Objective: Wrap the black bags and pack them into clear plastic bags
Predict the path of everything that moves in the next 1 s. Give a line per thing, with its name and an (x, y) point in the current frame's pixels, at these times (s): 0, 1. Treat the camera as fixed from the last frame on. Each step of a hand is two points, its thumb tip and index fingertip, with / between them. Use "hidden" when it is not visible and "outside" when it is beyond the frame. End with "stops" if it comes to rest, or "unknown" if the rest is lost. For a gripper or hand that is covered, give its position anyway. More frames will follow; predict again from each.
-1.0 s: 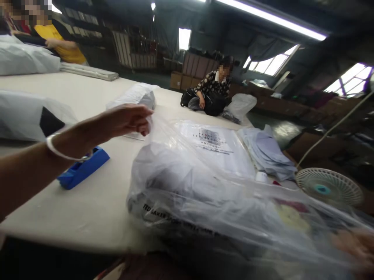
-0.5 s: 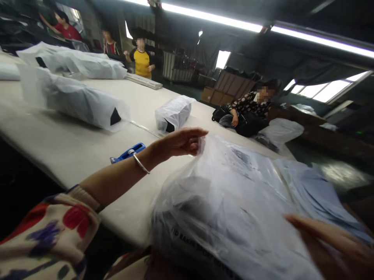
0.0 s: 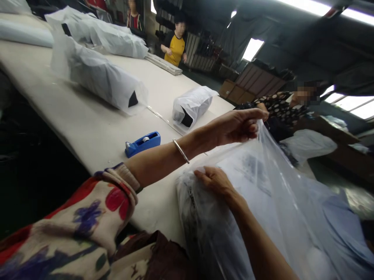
clear printed plastic bag with wrapped bag inside: (240, 214) (248, 206)
left hand: (271, 112)/(253, 125) (205, 202)/(215, 190)
right hand: (196, 172)/(200, 182) (207, 162)/(204, 156)

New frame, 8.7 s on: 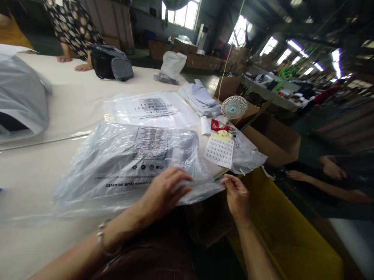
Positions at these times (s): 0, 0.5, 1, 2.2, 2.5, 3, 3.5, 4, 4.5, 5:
clear printed plastic bag with wrapped bag inside: (140, 165) (156, 169) (163, 166) (162, 170) (160, 171) (159, 172) (158, 171) (156, 170) (155, 173) (153, 174)
left hand: (183, 193)/(182, 192) (217, 200)/(213, 208) (223, 208)/(215, 210) (216, 213)/(216, 217) (216, 217)/(217, 222) (215, 220)/(211, 224) (214, 227)/(215, 227) (208, 234)/(214, 234) (210, 225)/(208, 231) (208, 224)/(209, 226)
right hand: (227, 180)/(226, 177) (239, 226)/(236, 224) (223, 203)/(220, 202) (216, 215)/(221, 221) (214, 215)/(208, 209) (217, 214)/(215, 215) (212, 223)/(211, 220) (211, 227)/(213, 229) (213, 230)/(217, 235) (215, 232)/(215, 232)

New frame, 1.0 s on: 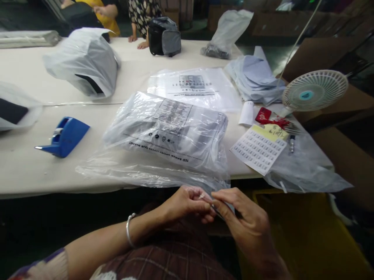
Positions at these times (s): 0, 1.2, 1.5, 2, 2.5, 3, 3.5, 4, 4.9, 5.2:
clear printed plastic bag with wrapped bag inside: (167, 138) (167, 143) (165, 143) (165, 144) (165, 143) (165, 142) (163, 144) (161, 144) (155, 142) (155, 143)
left hand: (216, 207)/(210, 205) (206, 208)/(208, 212) (207, 212)/(207, 217) (204, 214)/(201, 215) (203, 219)/(205, 221) (195, 222)/(203, 226) (199, 215)/(195, 219) (198, 213)/(200, 216) (193, 212)/(199, 223) (192, 208)/(202, 227)
right hand: (218, 202)/(214, 199) (209, 210)/(212, 219) (207, 210)/(204, 200) (210, 210)/(210, 209) (201, 215)/(202, 212) (201, 217)/(203, 221) (203, 222)/(205, 229) (203, 225)/(204, 225) (199, 222)/(196, 225) (204, 224)/(201, 228)

